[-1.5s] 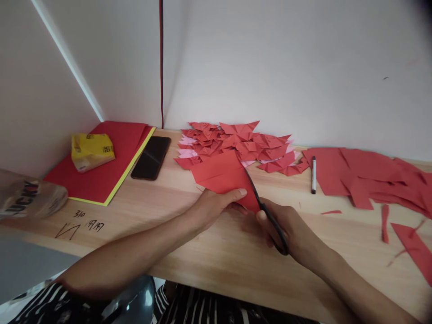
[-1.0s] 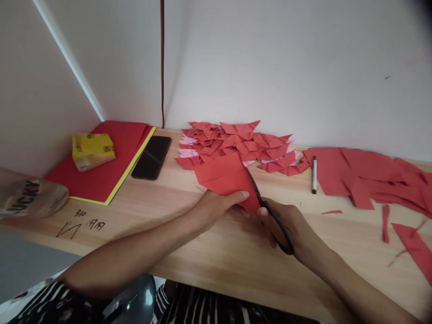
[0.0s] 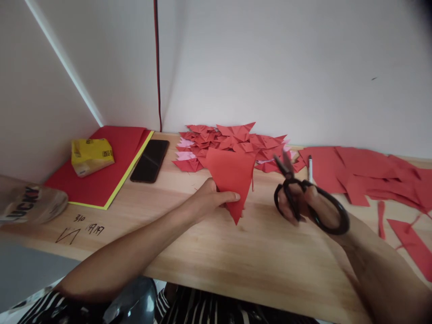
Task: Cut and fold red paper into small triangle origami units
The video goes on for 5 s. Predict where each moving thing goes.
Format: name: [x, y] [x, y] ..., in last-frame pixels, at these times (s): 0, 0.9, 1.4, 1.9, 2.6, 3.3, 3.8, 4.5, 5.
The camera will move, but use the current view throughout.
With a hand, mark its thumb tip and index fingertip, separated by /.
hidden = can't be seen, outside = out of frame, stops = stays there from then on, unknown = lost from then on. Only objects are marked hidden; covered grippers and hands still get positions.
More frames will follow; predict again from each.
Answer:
black scissors: [298, 190] [280, 189] [279, 189] [281, 207] [272, 215] [268, 213] stops
red paper triangle: [232, 178] [242, 189] [240, 188] [227, 169] [230, 176] [229, 177] [228, 178] [234, 184] [234, 184]
left hand: [244, 199]/[242, 197] [249, 195]/[245, 197] [247, 195]/[244, 196] [233, 175]/[229, 177] [238, 183]/[237, 181] [237, 183]/[237, 182] [237, 183]/[237, 182] [244, 190]/[244, 189] [243, 190]/[244, 189]
right hand: [300, 189]/[285, 209] [254, 203]/[260, 198] [257, 206]/[263, 197] [286, 212]/[276, 224] [268, 223]/[269, 234] [260, 217]/[278, 237] [258, 217]/[274, 234] [257, 219]/[273, 235] [256, 221]/[270, 235]

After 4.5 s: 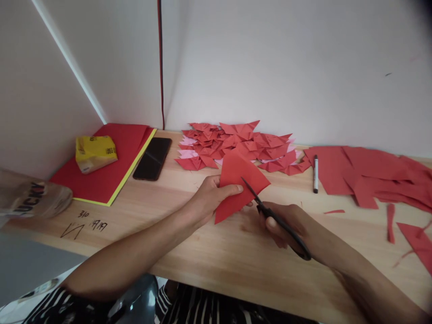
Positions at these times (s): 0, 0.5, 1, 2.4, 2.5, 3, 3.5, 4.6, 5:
red paper triangle: [238, 183] [237, 183] [240, 185] [241, 191] [241, 191] [244, 198] [243, 198] [245, 202] [245, 204]
left hand: [247, 189]/[248, 189] [247, 189]/[247, 189] [237, 175]/[235, 180] [240, 179]/[239, 183] [240, 180]/[240, 183] [246, 185]/[247, 190] [245, 184]/[247, 189] [250, 187]/[251, 192] [251, 190]/[250, 194]
right hand: [261, 219]/[277, 236] [259, 221]/[273, 235] [262, 220]/[280, 235] [261, 221]/[278, 237] [261, 220]/[279, 237] [263, 222]/[280, 239] [260, 220]/[273, 235] [259, 223]/[284, 243] [259, 218]/[285, 247]

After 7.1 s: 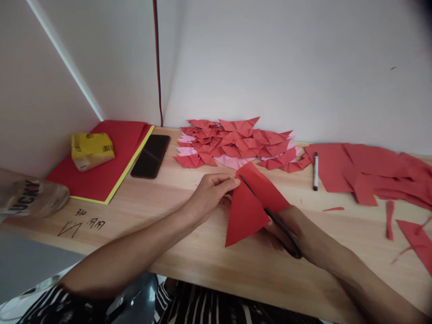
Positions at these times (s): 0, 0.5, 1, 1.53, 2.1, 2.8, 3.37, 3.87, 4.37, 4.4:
black scissors: [270, 214] [272, 215] [271, 214] [270, 213] [284, 198] [264, 192] [267, 188] [383, 156] [367, 181] [366, 183]
red paper triangle: [246, 212] [250, 217] [249, 215] [248, 214] [242, 199] [234, 191] [233, 190] [236, 193] [243, 199] [243, 199]
red paper offcut: hidden hidden hidden hidden [262, 205] [262, 205] [258, 194] [371, 154] [343, 163] [343, 163]
left hand: [243, 182]/[240, 191] [246, 185]/[246, 195] [246, 185]/[245, 195] [246, 185]/[245, 194] [231, 172]/[226, 180] [222, 167]/[218, 174] [221, 166]/[217, 173] [226, 169]/[223, 178] [235, 173]/[231, 181] [235, 173]/[231, 181]
right hand: [267, 210]/[280, 245] [268, 220]/[277, 238] [259, 217]/[284, 244] [258, 213]/[281, 242] [272, 200]/[280, 216] [264, 200]/[274, 205] [267, 198]/[277, 202] [368, 171]/[386, 181] unknown

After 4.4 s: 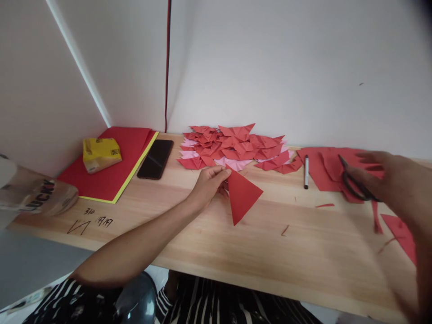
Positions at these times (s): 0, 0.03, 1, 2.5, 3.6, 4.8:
red paper triangle: [242, 194] [242, 194] [244, 183] [246, 182] stops
left hand: [234, 171]/[230, 179] [234, 171]/[230, 179] [249, 187]/[245, 186] [244, 189]/[241, 194] [242, 188]/[238, 193] [243, 184]/[239, 190]

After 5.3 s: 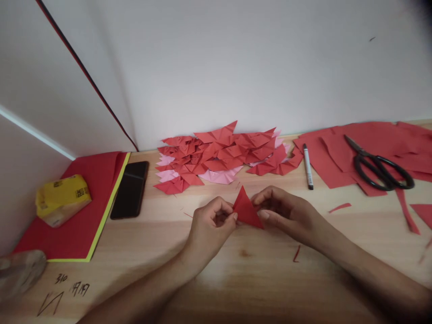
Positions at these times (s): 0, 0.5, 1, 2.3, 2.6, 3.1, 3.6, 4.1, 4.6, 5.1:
red paper triangle: [246, 211] [255, 223] [257, 224] [258, 226] [259, 229] [259, 232] [260, 236] [257, 237] [257, 244] [249, 233]
left hand: [235, 214]/[233, 219] [242, 224]/[239, 227] [247, 222]/[240, 221] [253, 229]/[236, 212] [249, 228]/[240, 214] [253, 226]/[249, 226] [250, 228]/[250, 228] [250, 226]/[249, 225] [256, 236]/[249, 215] [249, 225]/[242, 206]
right hand: [258, 211]/[258, 209] [257, 213]/[256, 210] [257, 210]/[263, 217] [261, 211]/[265, 217] [258, 210]/[261, 215] [261, 213]/[262, 217] [255, 224]/[260, 223] [259, 221]/[263, 226] [259, 228]/[260, 229] [255, 220]/[260, 224]

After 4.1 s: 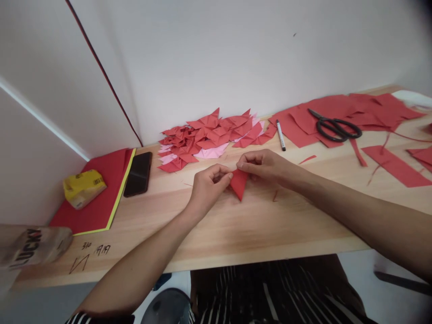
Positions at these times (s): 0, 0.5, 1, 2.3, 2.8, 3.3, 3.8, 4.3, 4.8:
red paper triangle: [239, 183] [240, 189] [234, 183] [243, 176] [241, 174] [239, 176] [235, 183] [238, 177] [242, 174]
left hand: [233, 176]/[233, 177] [236, 179]/[231, 168] [232, 175]/[227, 164] [232, 175]/[229, 169] [232, 174]/[229, 175] [233, 176]/[229, 181] [235, 173]/[230, 184] [233, 175]/[221, 189] [231, 176]/[226, 183]

